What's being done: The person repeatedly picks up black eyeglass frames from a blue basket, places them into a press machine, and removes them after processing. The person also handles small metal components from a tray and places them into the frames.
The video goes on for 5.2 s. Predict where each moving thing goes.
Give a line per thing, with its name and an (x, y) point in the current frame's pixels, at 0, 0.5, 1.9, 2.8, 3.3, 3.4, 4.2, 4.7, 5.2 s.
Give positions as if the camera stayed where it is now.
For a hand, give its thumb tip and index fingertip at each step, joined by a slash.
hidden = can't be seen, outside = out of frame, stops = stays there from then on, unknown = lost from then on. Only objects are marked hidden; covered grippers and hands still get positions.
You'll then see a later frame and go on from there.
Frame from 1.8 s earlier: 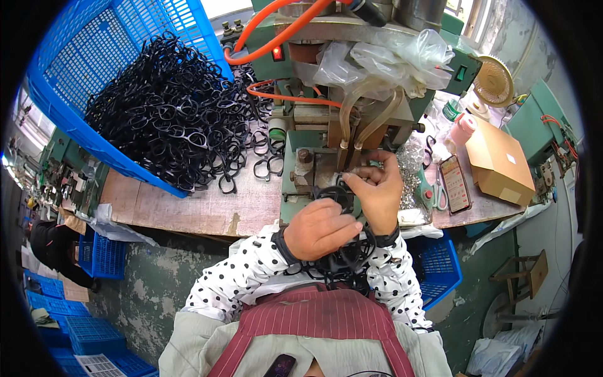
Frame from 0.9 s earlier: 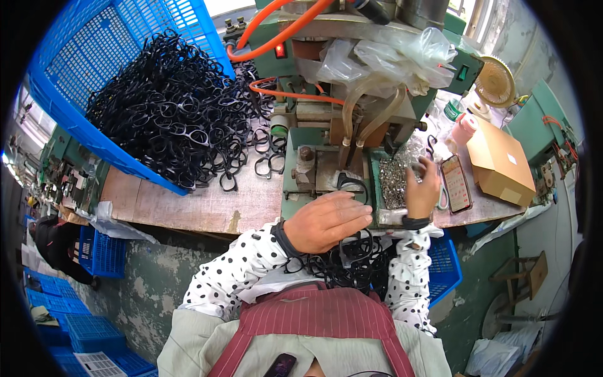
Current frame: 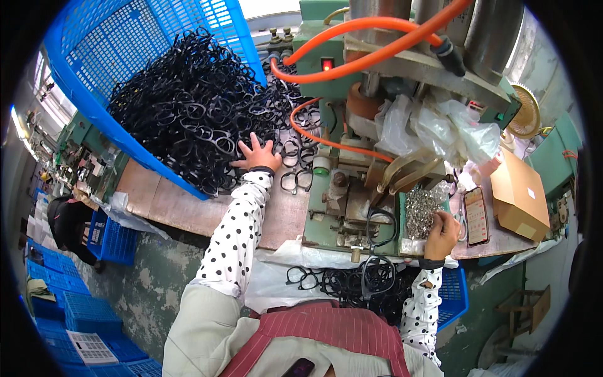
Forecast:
black eyeglass frame: hidden hidden hidden hidden hidden (255, 161) (294, 183) (309, 157) (309, 152)
left hand: (276, 157)/(271, 145) (293, 187)/(294, 178) (371, 240)/(380, 236) (300, 184)/(296, 183) (271, 154)/(264, 160) (265, 160)/(262, 162) (303, 195)/(304, 176) (321, 176)/(326, 169) (311, 163)/(315, 159)
right hand: (437, 216)/(438, 214) (435, 215)/(436, 211) (415, 198)/(430, 184) (437, 215)/(439, 210) (438, 213)/(441, 209) (438, 212)/(441, 208) (373, 201)/(394, 184) (376, 197)/(399, 183) (374, 198)/(399, 186)

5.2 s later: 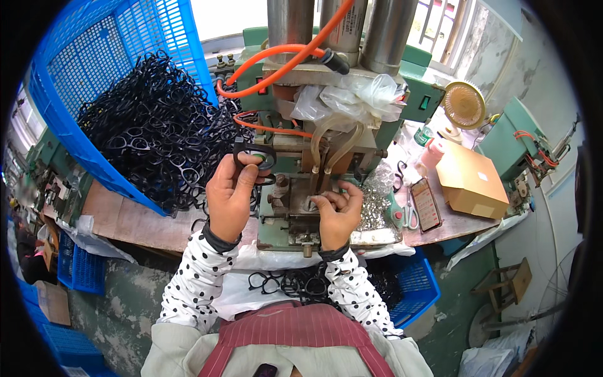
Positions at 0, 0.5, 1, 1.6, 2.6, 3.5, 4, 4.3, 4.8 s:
black eyeglass frame: (254, 160) (317, 240) (333, 241) (332, 237) (332, 237) hidden hidden hidden hidden
black eyeglass frame: hidden hidden hidden hidden hidden (249, 208) (266, 176) (306, 241) (323, 242)
left hand: (253, 166)/(257, 162) (308, 244)/(323, 235) (320, 248)/(337, 237) (184, 162)/(171, 170) (213, 130)/(216, 122) (249, 181)/(245, 178) (258, 177)/(263, 174) (307, 239)/(315, 223) (319, 249)/(331, 237)
right hand: (316, 195)/(338, 183) (327, 192)/(349, 173) (376, 214)/(382, 212) (384, 207)/(385, 205) (358, 210)/(358, 202) (323, 201)/(337, 188) (317, 195)/(338, 184) (320, 195)/(340, 183) (379, 216)/(384, 212)

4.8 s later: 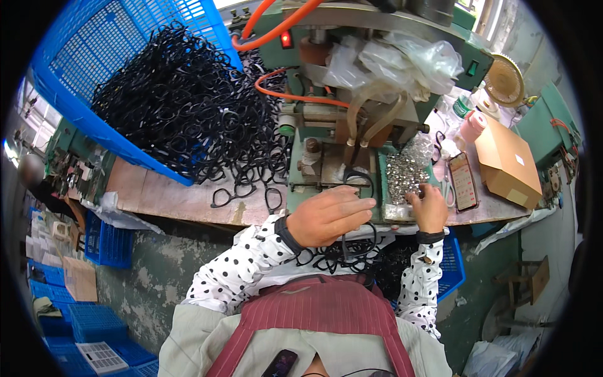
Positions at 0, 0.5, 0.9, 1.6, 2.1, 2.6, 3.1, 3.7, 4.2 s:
black eyeglass frame: hidden hidden hidden (337, 192) (354, 220) (359, 213) stops
left hand: (353, 224)/(368, 213) (297, 205)/(302, 196) (259, 190)/(265, 185) (356, 222)/(365, 205) (354, 232)/(374, 225) (354, 229)/(375, 218) (231, 128)/(219, 125) (247, 155)/(250, 145) (356, 223)/(372, 207)
right hand: (416, 190)/(422, 186) (423, 181)/(423, 180) (419, 184)/(419, 178) (363, 178)/(374, 159) (365, 164)/(386, 143) (410, 186)/(415, 186) (417, 179)/(420, 178) (405, 176)/(405, 168) (359, 172)/(373, 156)

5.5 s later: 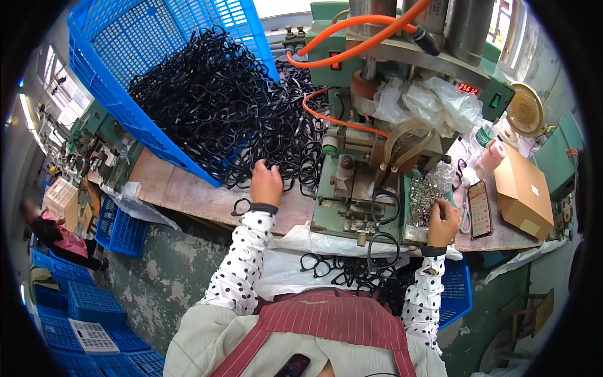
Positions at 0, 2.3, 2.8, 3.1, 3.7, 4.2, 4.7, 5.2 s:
black eyeglass frame: hidden (256, 200) (256, 200) (275, 184) (355, 178) (353, 136) (339, 139) (382, 230)
left hand: (279, 165)/(270, 166) (344, 230)/(349, 216) (282, 192)/(276, 181) (278, 190)/(274, 181) (325, 177)/(324, 167) (327, 143)/(328, 134) (328, 149)/(329, 140) (370, 235)/(393, 229)
right hand: (434, 203)/(437, 202) (433, 204)/(436, 205) (437, 205)/(438, 202) (445, 199)/(447, 198) (443, 202)/(445, 200) (383, 184)/(399, 175) (380, 181)/(400, 174) (442, 204)/(449, 200)

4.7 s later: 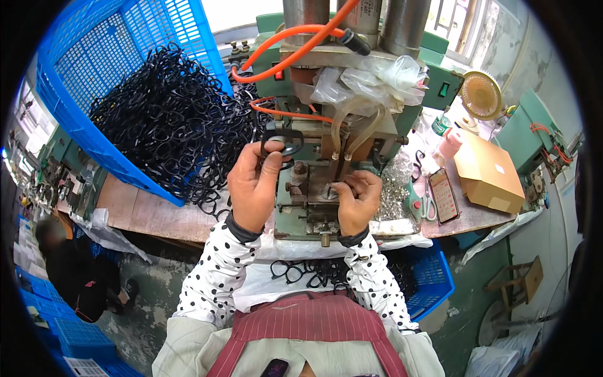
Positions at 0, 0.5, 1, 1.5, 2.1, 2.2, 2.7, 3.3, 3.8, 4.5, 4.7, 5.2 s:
black eyeglass frame: (281, 147) (341, 228) (343, 230) (343, 228) (343, 228) (343, 228) hidden hidden hidden hidden hidden hidden
black eyeglass frame: hidden hidden hidden hidden (240, 178) (248, 188) (309, 219) (345, 230) (345, 228) (345, 228) (345, 228) hidden
black eyeglass frame: hidden hidden hidden hidden hidden hidden hidden hidden hidden hidden (225, 164) (312, 237)
left hand: (277, 157)/(278, 148) (331, 235)/(353, 226) (328, 235)/(343, 223) (254, 187)/(252, 180) (244, 179)/(237, 170) (255, 187)/(249, 178) (310, 225)/(320, 213) (335, 235)/(353, 227) (229, 172)/(236, 164) (236, 178)/(242, 172) (222, 153)/(232, 156) (305, 224)/(311, 210)
right hand: (335, 182)/(354, 173) (403, 196)/(410, 191) (397, 197)/(398, 192) (400, 197)/(402, 193) (367, 191)/(367, 182) (353, 193)/(355, 182) (333, 184)/(353, 164) (392, 204)/(398, 203) (400, 198)/(401, 195) (380, 192)/(381, 185) (354, 195)/(357, 184) (335, 182)/(355, 166)

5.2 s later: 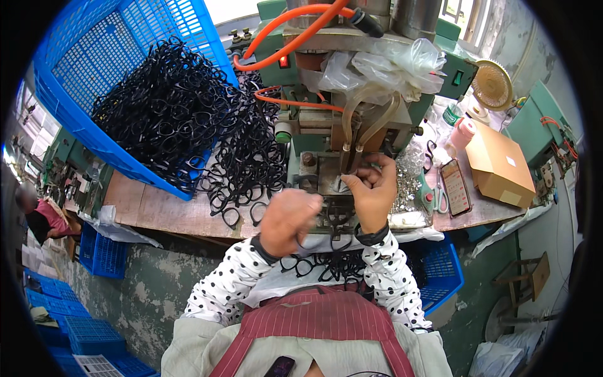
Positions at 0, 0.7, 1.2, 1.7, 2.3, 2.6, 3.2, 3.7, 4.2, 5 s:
black eyeglass frame: (322, 231) (354, 223) (353, 221) (353, 221) (349, 220) hidden hidden hidden hidden hidden
black eyeglass frame: hidden hidden hidden (257, 192) (287, 199) (326, 222) (349, 223) (352, 224) (355, 220) (355, 220)
left hand: (315, 218)/(320, 204) (347, 230)/(366, 222) (266, 218)/(273, 211) (253, 181)/(257, 181) (287, 199)/(285, 193) (327, 225)/(342, 219) (345, 231)/(366, 219) (345, 232)/(367, 220) (215, 169)/(221, 159) (232, 170)/(237, 164)
right hand: (345, 173)/(366, 157) (403, 193)/(409, 191) (412, 189)/(414, 189) (405, 187)/(406, 183) (350, 180)/(361, 158) (344, 177)/(367, 150) (395, 170)/(412, 156) (404, 186)/(407, 188) (402, 188)/(406, 188) (393, 184)/(393, 177)

